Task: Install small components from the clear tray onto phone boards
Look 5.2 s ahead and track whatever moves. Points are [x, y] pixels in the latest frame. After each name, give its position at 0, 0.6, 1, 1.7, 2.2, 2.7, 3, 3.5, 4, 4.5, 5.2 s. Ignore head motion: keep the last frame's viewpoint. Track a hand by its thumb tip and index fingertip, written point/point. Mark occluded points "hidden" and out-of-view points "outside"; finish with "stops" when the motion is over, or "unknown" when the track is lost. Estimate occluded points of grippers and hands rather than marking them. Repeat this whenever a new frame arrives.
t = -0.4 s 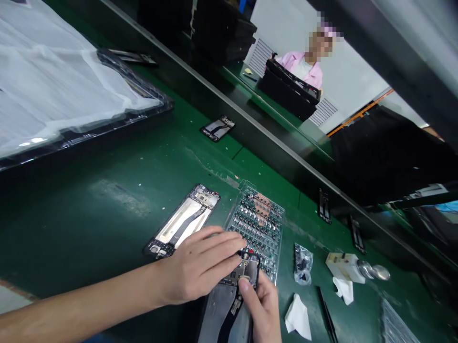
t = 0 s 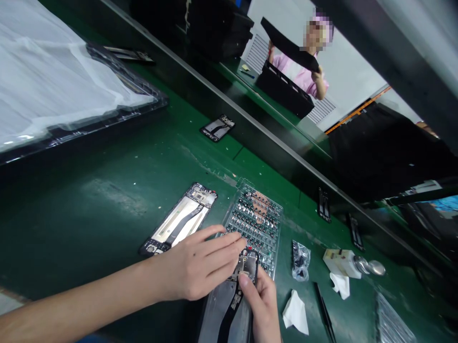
phone frame with black flex cable: [230, 301] [226, 291] [222, 292] [217, 292] [209, 295] [229, 277] hidden hidden [218, 259] [277, 181] [290, 182]
left hand: [228, 266]/[244, 269] [233, 264]/[241, 251] [236, 267]/[242, 263] [237, 264]/[241, 264] [237, 262]/[234, 267] [232, 308]/[255, 250] [228, 266]/[263, 293] [230, 241]/[255, 297] [235, 236]/[227, 196] [230, 233]/[238, 211] [236, 246]/[243, 241]
right hand: [242, 271]/[236, 261] [249, 261]/[246, 260] [244, 261]/[246, 267] [244, 261]/[243, 263] [242, 261]/[244, 268] [270, 259]/[267, 265] [269, 267]/[268, 255] [267, 269]/[263, 263] [231, 288]/[243, 254] [291, 188]/[285, 190] [248, 269]/[250, 272]

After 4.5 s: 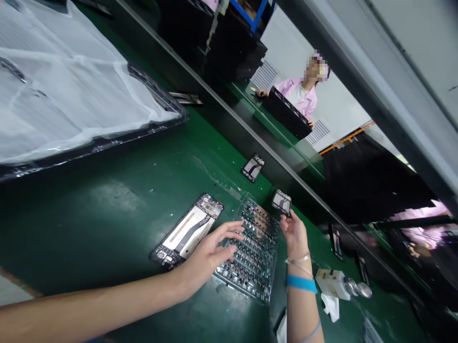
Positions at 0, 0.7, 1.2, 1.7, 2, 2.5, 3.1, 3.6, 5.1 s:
phone frame with black flex cable: [282, 202] [297, 207] stops
phone frame with black flex cable: [253, 168] [253, 168] [253, 168] [253, 168] [253, 168] [253, 168] [253, 168] [253, 168] [283, 193]
small black camera module: hidden [248, 282] [241, 290] [240, 272] [239, 269] [239, 266] [240, 274] [239, 276] [243, 262]
left hand: [238, 246]/[245, 225] [241, 259]/[247, 255] [243, 289]/[231, 300] [243, 270]/[235, 282] [242, 263]/[235, 274] [244, 259]/[236, 269] [242, 271]/[235, 279] [242, 273]/[235, 281] [246, 259]/[241, 269]
right hand: [290, 206]/[284, 208] [247, 284]/[248, 286] [241, 293]/[241, 304] [266, 272]/[266, 279] [260, 281]/[261, 280] [233, 295]/[224, 283] [245, 277]/[244, 276] [241, 278]/[242, 277] [290, 191]/[294, 191]

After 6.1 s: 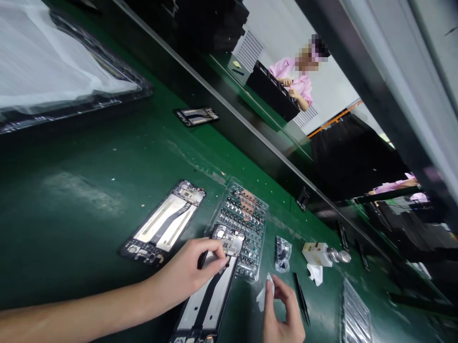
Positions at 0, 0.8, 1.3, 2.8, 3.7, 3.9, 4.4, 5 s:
phone frame with black flex cable: [210, 289] [195, 281] [197, 277] [190, 279] [213, 287] [219, 293] [223, 298] [219, 294]
white wiping cloth: [266, 293] [228, 281] [274, 293] [227, 278] [275, 296] stops
small black camera module: [228, 263] [223, 267] [226, 270] [224, 268] [232, 278] [227, 256] hidden hidden
left hand: [225, 258]/[220, 269] [225, 259]/[221, 270] [227, 264]/[224, 275] [224, 261]/[220, 272] [230, 271]/[229, 279] [220, 248]/[227, 258] [218, 273]/[227, 270] [226, 271]/[231, 260]
right hand: [269, 285]/[269, 280] [232, 286]/[222, 276] [271, 282]/[272, 276] [227, 284]/[218, 276] [247, 260]/[242, 250] [241, 267]/[235, 261] [238, 273]/[235, 264] [240, 269]/[235, 272]

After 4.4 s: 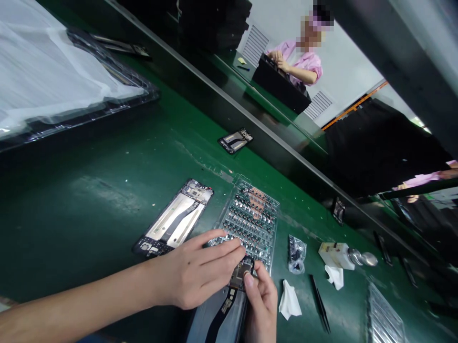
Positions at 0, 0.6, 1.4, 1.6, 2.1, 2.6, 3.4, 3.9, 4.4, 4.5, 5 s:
phone frame with black flex cable: hidden hidden [196, 304] hidden hidden hidden [287, 191] [291, 184] stops
small black camera module: hidden hidden hidden hidden hidden hidden hidden hidden [263, 265] [263, 264] [241, 274]
left hand: [225, 275]/[235, 272] [235, 272]/[241, 261] [232, 271]/[235, 273] [233, 269]/[237, 270] [220, 312]/[258, 261] [222, 264]/[253, 323] [237, 257]/[254, 236] [232, 277]/[255, 269] [230, 277]/[249, 269] [230, 277]/[250, 267] [237, 282]/[239, 279]
right hand: [248, 276]/[245, 265] [249, 271]/[245, 273] [238, 271]/[240, 288] [241, 272]/[243, 289] [284, 278]/[276, 253] [262, 282]/[256, 281] [296, 202]/[291, 204] [282, 231]/[281, 231] [270, 269]/[264, 265] [269, 268]/[265, 268] [245, 269]/[244, 274]

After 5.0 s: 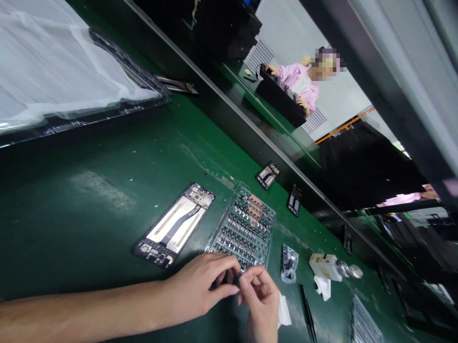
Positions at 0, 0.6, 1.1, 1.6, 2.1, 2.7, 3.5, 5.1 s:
phone frame with black flex cable: [268, 175] [268, 175] [268, 175] [268, 175] [268, 175] [268, 175] [268, 175] [296, 203]
small black camera module: [238, 280] [235, 273] [234, 277] [233, 283] [234, 282] [234, 284] [232, 283] [236, 261]
left hand: [234, 288]/[237, 286] [236, 267]/[228, 283] [231, 277]/[225, 294] [231, 277]/[225, 293] [233, 277]/[230, 294] [233, 279]/[225, 293] [235, 276]/[228, 289] [238, 254]/[232, 266]
right hand: [242, 275]/[241, 281] [238, 281]/[238, 276] [252, 283]/[249, 293] [275, 270]/[278, 271] [292, 281]/[293, 278] [286, 276]/[286, 276] [247, 286]/[248, 282] [296, 198]/[302, 198]

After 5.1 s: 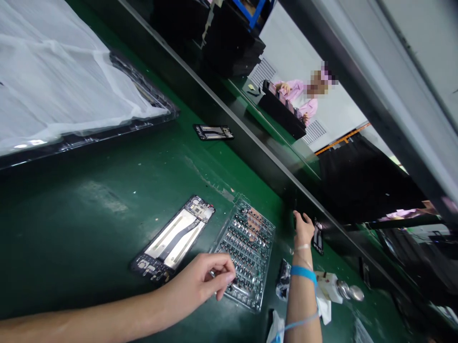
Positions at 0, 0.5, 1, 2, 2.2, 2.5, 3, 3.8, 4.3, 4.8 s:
phone frame with black flex cable: [295, 217] [235, 294] [230, 337] [232, 342] [224, 337] [219, 336] [215, 337] [211, 337] [216, 332] [229, 301]
left hand: [236, 274]/[229, 286] [236, 273]/[228, 282] [231, 277]/[238, 286] [231, 302]/[243, 286] [229, 306]/[236, 290] [225, 310]/[235, 295] [225, 304]/[233, 296] [229, 293]/[225, 299] [232, 306]/[237, 285] [206, 331]/[255, 290]
right hand: [295, 213]/[301, 212] [258, 288]/[264, 265] [247, 293]/[239, 280] [248, 298]/[239, 292] [242, 294]/[238, 298] [239, 293]/[237, 302] [236, 295]/[235, 300] [232, 292]/[231, 301] [243, 294]/[239, 301] [270, 292]/[262, 285]

